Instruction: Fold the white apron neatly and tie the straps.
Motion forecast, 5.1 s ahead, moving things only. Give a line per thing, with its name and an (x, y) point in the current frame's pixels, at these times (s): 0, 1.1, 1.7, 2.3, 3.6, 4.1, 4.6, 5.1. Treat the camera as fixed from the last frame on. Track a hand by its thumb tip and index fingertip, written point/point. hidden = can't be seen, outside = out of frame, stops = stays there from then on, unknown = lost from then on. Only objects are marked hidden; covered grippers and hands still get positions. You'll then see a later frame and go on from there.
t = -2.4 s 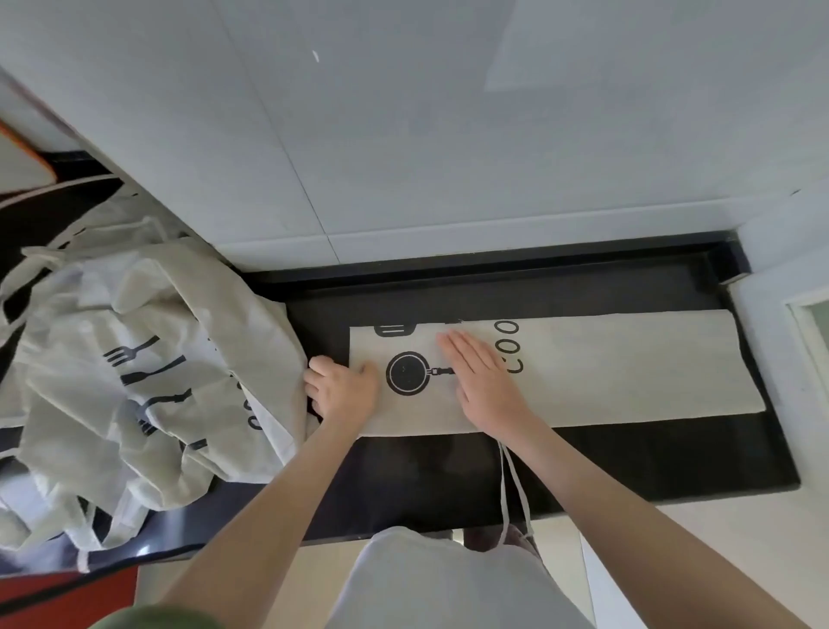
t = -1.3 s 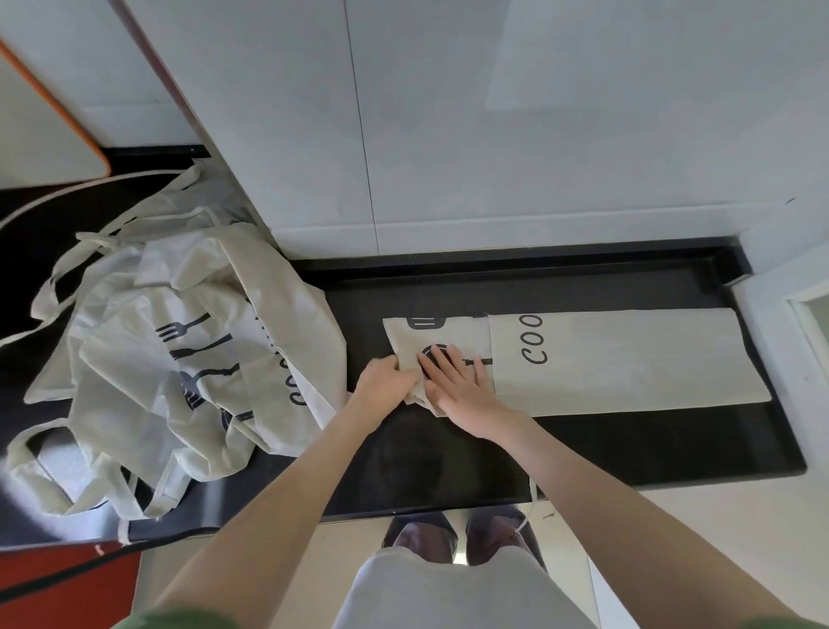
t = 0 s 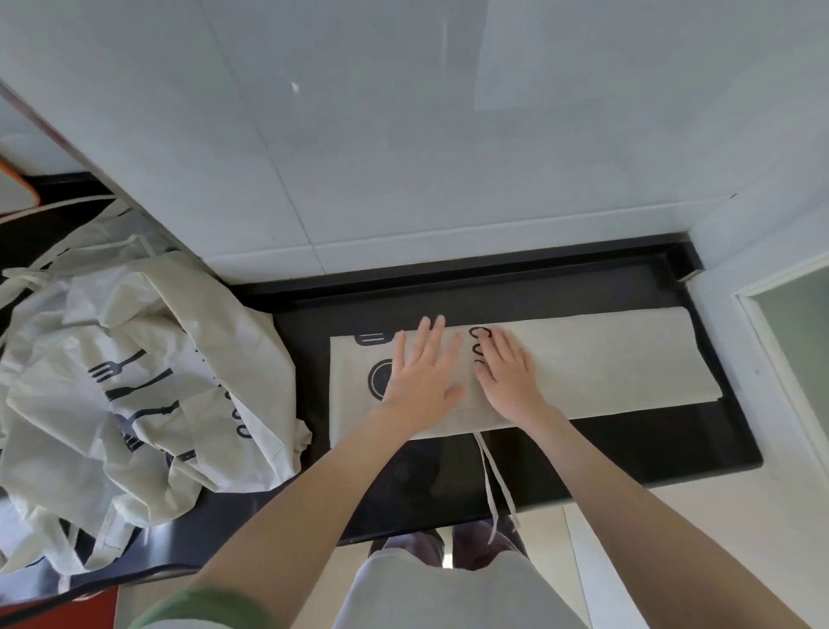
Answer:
white printed apron with straps: (521, 374) (491, 379) (463, 378) (471, 377) (466, 376) (448, 373) (442, 377) (439, 374)
left hand: (454, 376)/(454, 326) (609, 391)/(606, 345) (589, 337)/(588, 352) (577, 326)/(569, 337) (591, 403)/(591, 369) (569, 348)/(566, 352) (532, 355)/(539, 347) (537, 350)/(541, 344)
right hand: (479, 358)/(480, 327) (677, 369)/(679, 369) (606, 404)/(615, 355) (602, 406)/(602, 365) (619, 388)/(621, 393) (552, 392)/(550, 379) (541, 409)/(563, 354) (551, 400)/(568, 348)

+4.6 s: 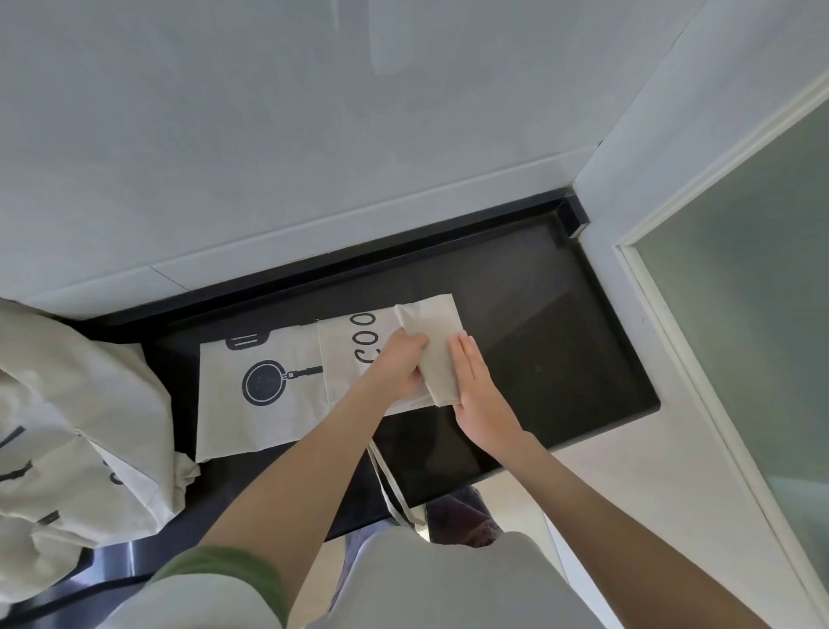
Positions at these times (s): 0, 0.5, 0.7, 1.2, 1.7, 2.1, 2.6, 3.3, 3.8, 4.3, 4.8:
white printed apron with straps: (333, 379) (331, 376) (331, 378) (330, 378) (329, 377) (330, 375) (336, 372) (311, 376) stops
left hand: (425, 340)/(432, 329) (428, 334)/(434, 327) (414, 329)/(421, 326) (400, 339)/(400, 345) (400, 336)/(385, 312) (414, 346)/(403, 305) (414, 345)/(403, 303) (367, 319)/(381, 332) (355, 345)/(341, 339) (357, 376)/(346, 332) (353, 380)/(345, 333)
right hand: (443, 392)/(454, 334) (452, 381)/(460, 326) (447, 385)/(441, 333) (445, 382)/(448, 329) (444, 389)/(421, 347) (433, 352)/(433, 317) (451, 337)/(461, 313) (407, 349)/(386, 326) (385, 356)/(391, 317) (373, 375)/(378, 370) (387, 411)/(392, 415)

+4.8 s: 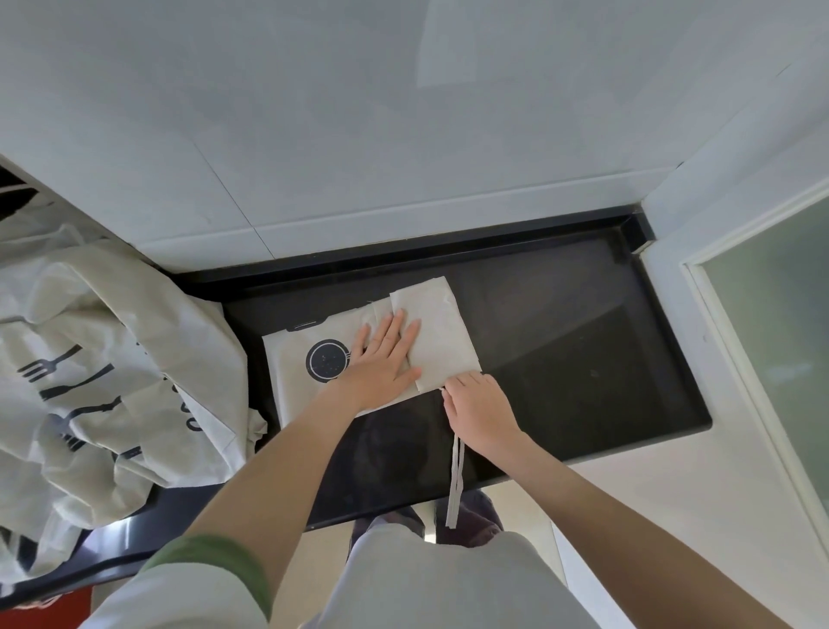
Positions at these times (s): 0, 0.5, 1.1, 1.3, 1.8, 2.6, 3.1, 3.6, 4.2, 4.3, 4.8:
white printed apron with straps: (376, 355) (375, 357) (371, 354) (371, 354) (369, 358) (346, 362) (355, 347) (357, 346) (364, 332) (370, 327) (384, 326)
left hand: (418, 362)/(414, 317) (420, 364)/(397, 310) (418, 367)/(390, 304) (417, 368)/(390, 306) (358, 353)/(344, 315) (375, 328)/(375, 332) (356, 331)/(359, 333) (360, 326)/(370, 325) (362, 308)/(357, 302) (361, 304)/(358, 298) (375, 305)/(368, 300)
right hand: (446, 397)/(450, 401) (427, 401)/(432, 400) (432, 401)/(439, 410) (423, 408)/(434, 415) (444, 349)/(464, 324) (401, 353)/(386, 360) (425, 350)/(418, 366) (413, 373)/(415, 398) (427, 332)/(422, 323) (431, 326)/(423, 305) (443, 332)/(437, 336)

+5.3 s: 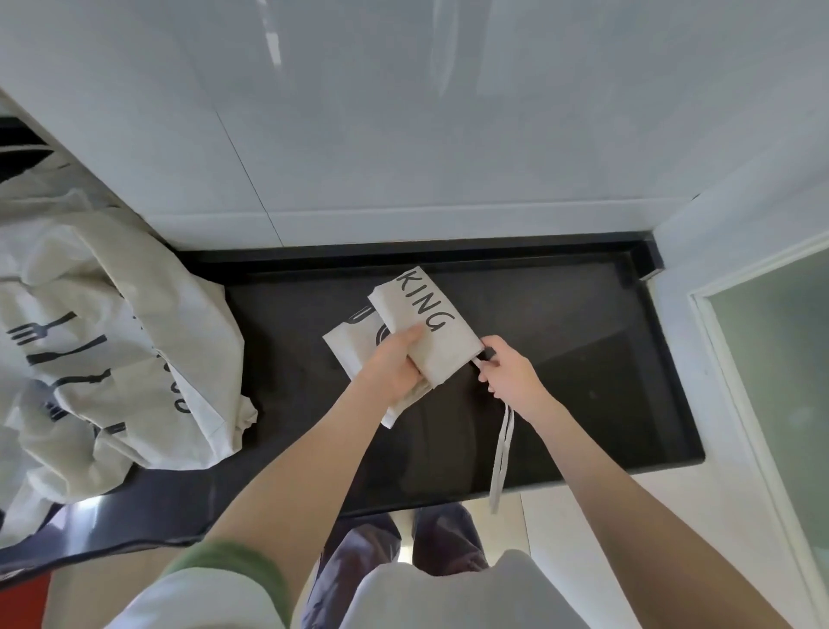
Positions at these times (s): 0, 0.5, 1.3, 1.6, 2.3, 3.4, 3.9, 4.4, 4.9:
white printed apron with straps: (412, 337) (415, 340) (411, 335) (408, 339) (409, 342) (434, 357) stops
left hand: (428, 329)/(435, 326) (375, 310)/(371, 323) (378, 345)/(369, 303) (399, 388)/(398, 340) (356, 355)/(326, 347) (427, 305)/(422, 301) (387, 331)/(392, 308) (379, 335)/(384, 302) (375, 338)/(382, 302)
right hand: (488, 361)/(476, 347) (436, 332)/(441, 298) (419, 334)/(442, 297) (407, 342)/(424, 294) (435, 345)/(425, 297) (450, 363)/(455, 333) (448, 347)/(454, 330) (463, 334)/(458, 341) (471, 326)/(466, 332)

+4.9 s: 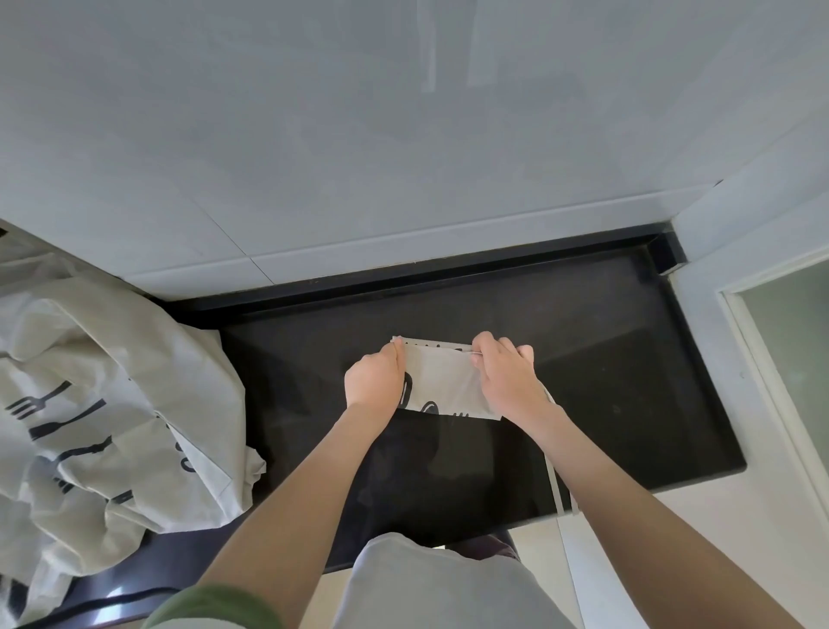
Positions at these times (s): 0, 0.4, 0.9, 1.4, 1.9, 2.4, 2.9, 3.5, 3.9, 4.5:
white printed apron with straps: (447, 379) (449, 377) (442, 378) (442, 393) (468, 333) (462, 341) (463, 326) (498, 317) (482, 329) (486, 335)
left hand: (379, 368)/(383, 328) (453, 370)/(460, 328) (477, 372)/(487, 337) (457, 348)/(444, 349) (433, 267)/(444, 287) (424, 280)/(436, 301) (422, 273)/(452, 285) (528, 335)/(487, 270) (467, 280)/(462, 288) (460, 279)/(474, 282)
right hand: (479, 347)/(474, 353) (479, 358)/(488, 346) (520, 391)/(516, 383) (510, 360)/(524, 343) (504, 327)/(493, 285) (484, 370)/(455, 295) (464, 366)/(458, 340) (485, 288)/(494, 280) (489, 278)/(474, 307) (506, 284)/(508, 283)

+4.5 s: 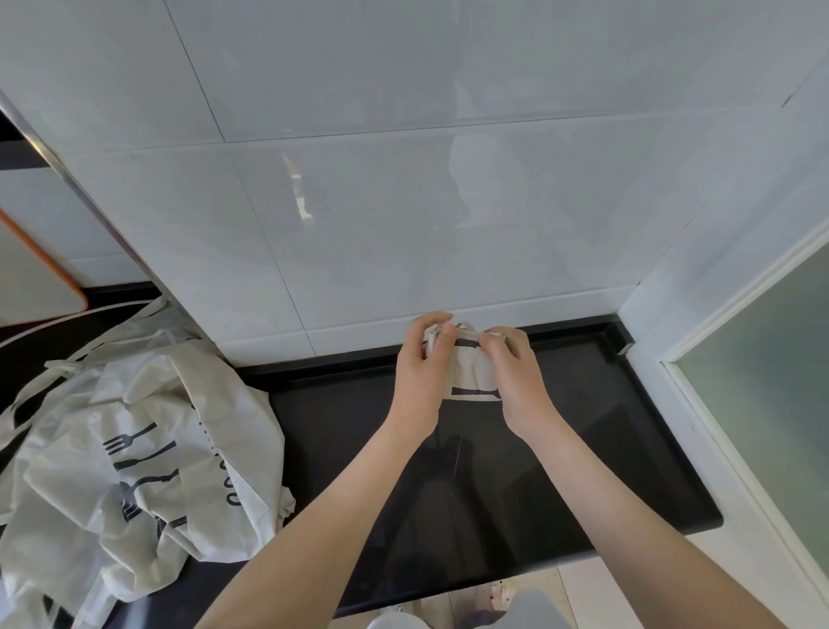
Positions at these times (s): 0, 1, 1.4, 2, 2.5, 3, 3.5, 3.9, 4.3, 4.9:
white printed apron with straps: (469, 364) (464, 390) (478, 393) (470, 398) (458, 415) (460, 422) (467, 411) (456, 348) (464, 340) (445, 338)
left hand: (449, 325)/(458, 326) (478, 367)/(438, 383) (477, 368)/(462, 383) (457, 387)/(464, 371) (457, 399)/(462, 388) (444, 418)/(445, 402) (442, 418)/(446, 402) (427, 332)/(427, 354) (435, 316)/(441, 340) (410, 318)/(429, 337)
right hand: (480, 333)/(482, 334) (489, 336)/(461, 326) (487, 327)/(466, 338) (445, 354)/(447, 367) (467, 385)/(484, 391) (453, 386)/(488, 391) (447, 335)/(444, 347) (484, 298)/(474, 309) (501, 345)/(494, 345) (481, 316)/(441, 361)

